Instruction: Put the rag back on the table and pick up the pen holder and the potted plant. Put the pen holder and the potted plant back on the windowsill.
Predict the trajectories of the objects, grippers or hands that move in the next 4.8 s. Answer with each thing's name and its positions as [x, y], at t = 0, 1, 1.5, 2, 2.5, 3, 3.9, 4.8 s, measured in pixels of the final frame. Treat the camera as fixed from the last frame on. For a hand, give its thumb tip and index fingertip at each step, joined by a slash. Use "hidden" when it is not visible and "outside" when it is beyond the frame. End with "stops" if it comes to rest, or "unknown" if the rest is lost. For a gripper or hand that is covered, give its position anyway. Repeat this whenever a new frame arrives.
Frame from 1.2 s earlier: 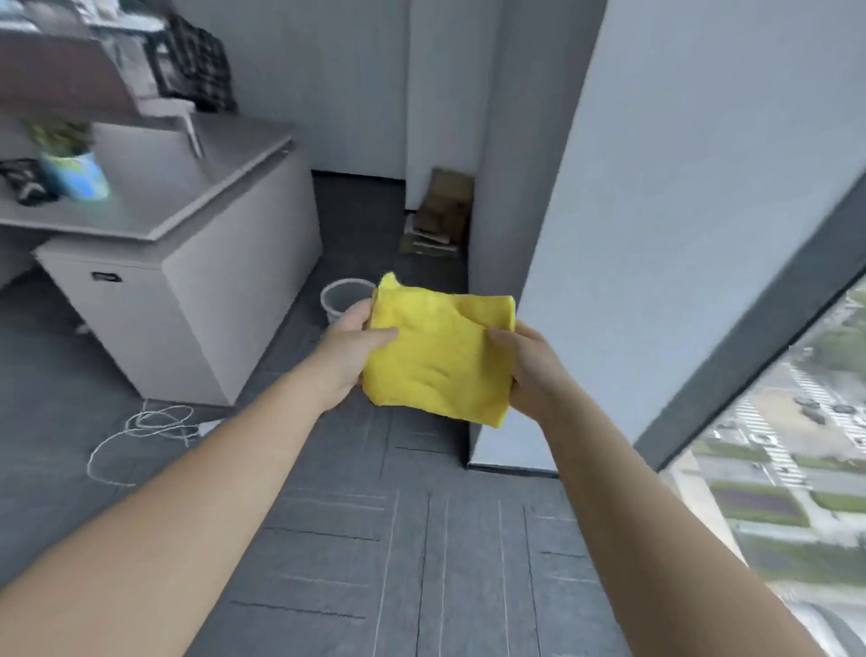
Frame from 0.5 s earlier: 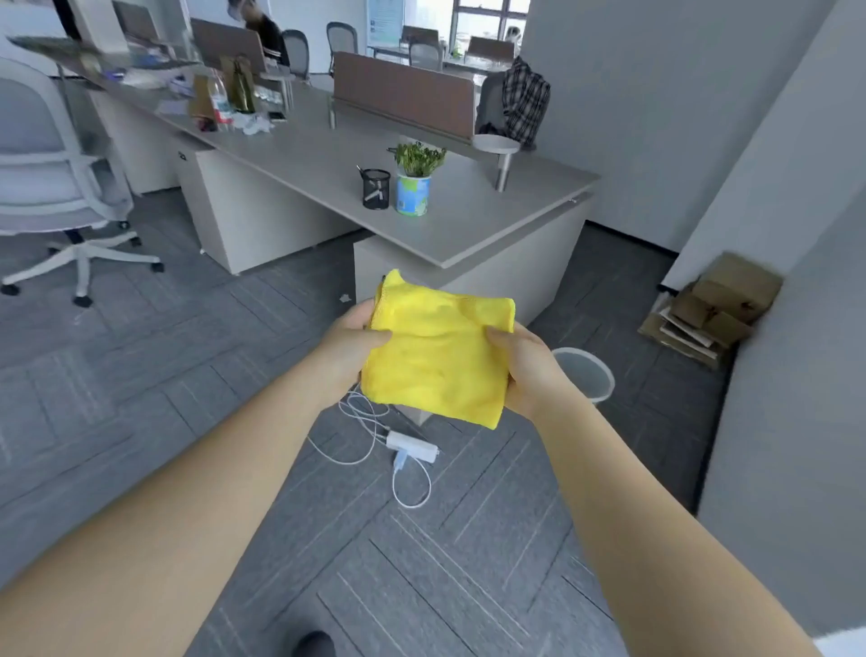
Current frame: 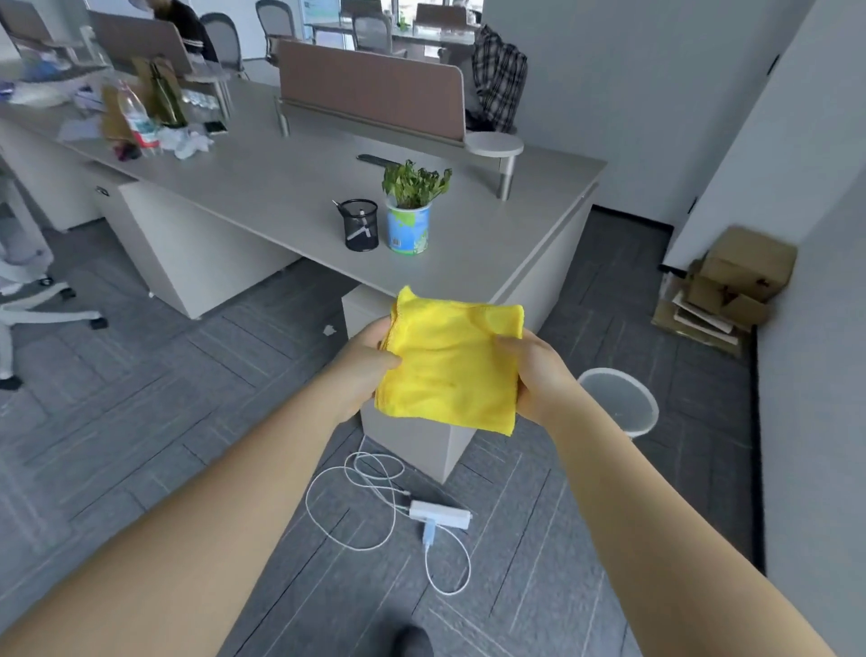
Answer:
yellow rag: [451, 362] [448, 288] [451, 289] [451, 289] [451, 289] [451, 289] hidden hidden
black mesh pen holder: [359, 225] [359, 225] [359, 225] [364, 225] [357, 219] [428, 209] outside hidden
plant in blue pot: [409, 221] [409, 221] [409, 221] [409, 220] [403, 214] [485, 225] hidden hidden
left hand: [395, 362]/[409, 316] [420, 277]/[419, 270] [365, 241]/[350, 235] [369, 234]/[364, 233] [362, 219]/[359, 215] [428, 213]/[433, 200] outside unknown
right hand: [493, 340]/[482, 325] [478, 284]/[498, 280] [390, 246]/[426, 233] [381, 224]/[432, 221] [385, 220]/[416, 215] [453, 226]/[515, 224] unknown

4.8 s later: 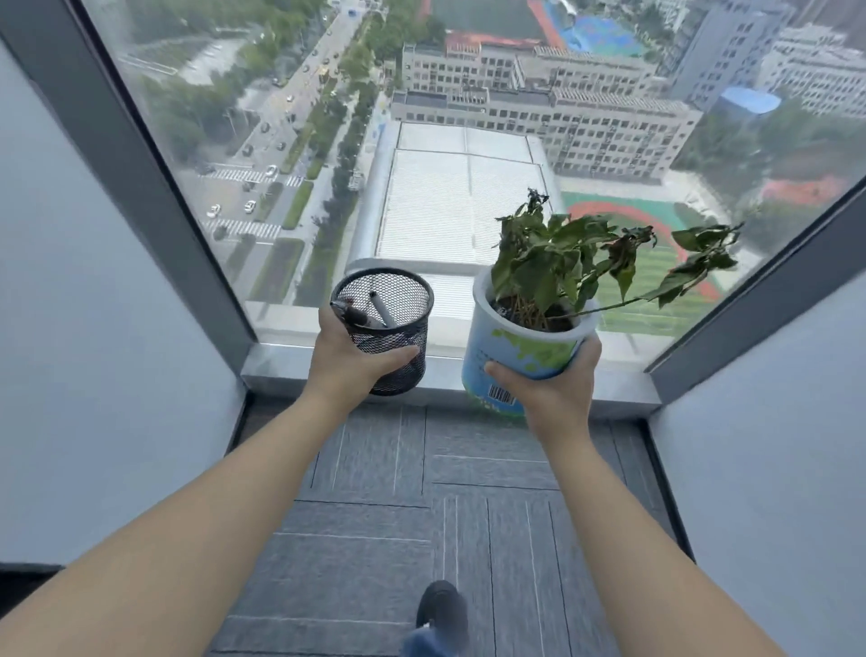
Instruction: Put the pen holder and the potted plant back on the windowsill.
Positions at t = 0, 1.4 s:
black mesh pen holder: [384, 329] [416, 359]
plant in blue pot: [528, 339] [457, 361]
left hand: [419, 350]/[365, 319] [425, 372]/[409, 358]
right hand: [484, 367]/[553, 320] [440, 371]/[472, 360]

